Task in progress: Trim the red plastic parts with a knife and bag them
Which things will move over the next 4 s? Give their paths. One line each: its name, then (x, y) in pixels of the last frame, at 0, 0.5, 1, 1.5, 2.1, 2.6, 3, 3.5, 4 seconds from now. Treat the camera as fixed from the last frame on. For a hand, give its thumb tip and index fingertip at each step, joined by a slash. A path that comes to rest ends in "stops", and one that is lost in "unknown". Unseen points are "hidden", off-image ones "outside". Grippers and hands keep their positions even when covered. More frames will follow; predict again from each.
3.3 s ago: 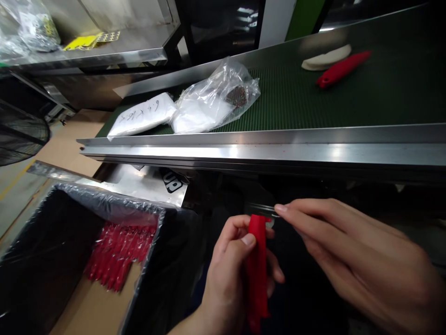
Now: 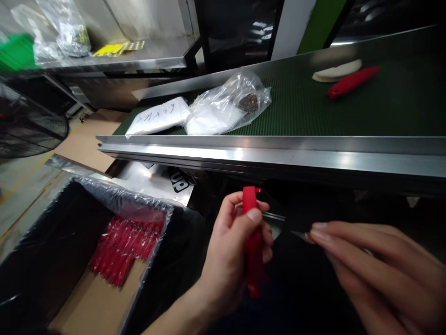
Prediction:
red plastic handle shell: (252, 242) (263, 265) (268, 273) (270, 274) (262, 275) (258, 278) (261, 280) (260, 278) (262, 267)
slim cream craft knife: (309, 237) (337, 230) (345, 234) (319, 218) (332, 232) (328, 237) (327, 233) (326, 231) (324, 222)
left hand: (259, 209)/(258, 205) (292, 242)/(274, 227) (298, 250)/(278, 231) (297, 257)/(290, 244) (275, 247)/(297, 247) (261, 235)/(293, 247) (264, 237)/(297, 243) (263, 230)/(307, 268) (256, 218)/(308, 258)
right hand: (339, 262)/(318, 244) (320, 240)/(293, 220) (335, 247)/(306, 227) (341, 241)/(321, 219) (323, 247)/(297, 228) (317, 249)/(297, 235) (318, 246)/(300, 233) (311, 244)/(294, 230) (312, 236)/(297, 219)

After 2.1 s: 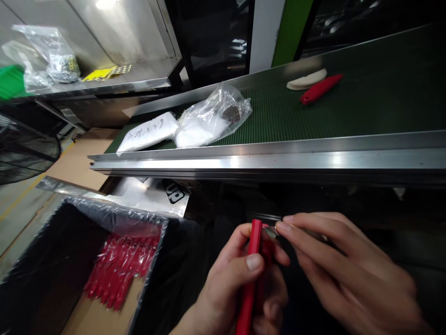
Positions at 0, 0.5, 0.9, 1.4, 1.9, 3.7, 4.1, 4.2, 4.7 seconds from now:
red plastic handle shell: (251, 281) (247, 284) (250, 285) (249, 284) (253, 273) (278, 120) stops
red plastic handle shell: (322, 88) (322, 88) (322, 88) (322, 88) (322, 88) (331, 77) (302, 111) (285, 196) (252, 257)
slim cream craft knife: (307, 232) (304, 237) (304, 233) (303, 232) (303, 223) hidden hidden (317, 206) (271, 208)
left hand: (258, 252)/(278, 249) (246, 241)/(272, 250) (248, 243)/(275, 246) (248, 236)/(286, 269) (245, 224)/(289, 259) (332, 84)/(331, 69) (328, 108)/(310, 78) (296, 182)/(285, 168) (244, 221)/(258, 224)
right hand: (302, 247)/(276, 231) (298, 250)/(276, 238) (298, 246)/(280, 236) (293, 245)/(275, 234) (296, 237)/(279, 222) unknown

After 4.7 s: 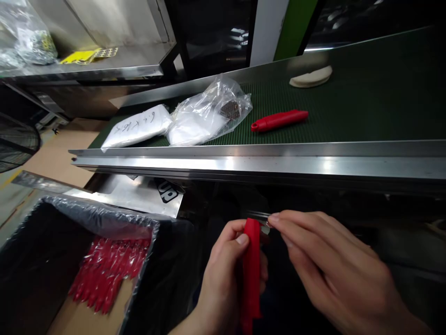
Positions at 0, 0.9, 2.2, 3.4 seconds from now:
red plastic handle shell: (252, 274) (244, 277) (240, 246) (266, 290)
slim cream craft knife: (273, 221) (265, 238) (299, 271) (304, 239)
left hand: (242, 233)/(258, 235) (239, 231)/(253, 232) (244, 212)/(250, 210) (289, 269)/(288, 266)
right hand: (295, 242)/(273, 226) (288, 258)/(263, 244) (325, 289)/(301, 274) (324, 257)/(307, 240)

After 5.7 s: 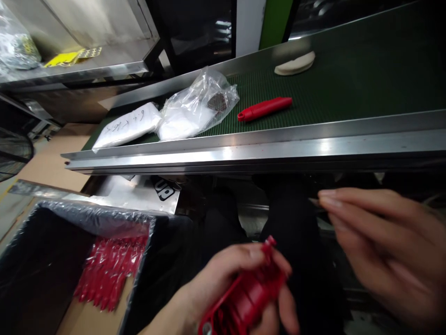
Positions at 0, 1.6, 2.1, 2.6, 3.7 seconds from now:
red plastic handle shell: (245, 294) (195, 225) hidden hidden (245, 223)
slim cream craft knife: (319, 202) (314, 109) (320, 105) stops
small clear plastic bag: hidden hidden (193, 119) (195, 125) (241, 200)
left hand: (258, 246)/(291, 266) (187, 200)/(200, 195) unknown
right hand: (342, 227)/(332, 207) (315, 99)/(304, 103) (196, 121)/(201, 117) (197, 130)/(207, 137) (275, 258)/(257, 243)

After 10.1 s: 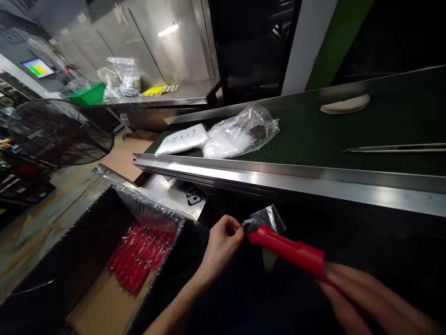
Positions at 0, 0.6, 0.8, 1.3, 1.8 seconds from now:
red plastic handle shell: (287, 249) (269, 252) (263, 252) (249, 227) (234, 236)
small clear plastic bag: (265, 221) (256, 233) (247, 224) (228, 221) (230, 230)
left hand: (243, 228)/(241, 231) (249, 230)/(250, 236) (247, 233)/(249, 238) (234, 233)/(238, 234) (223, 222)/(225, 227)
right hand: (332, 288)/(325, 273) (313, 291)/(282, 275) (307, 287)/(277, 274) (269, 243)/(264, 235) (260, 262)/(241, 252)

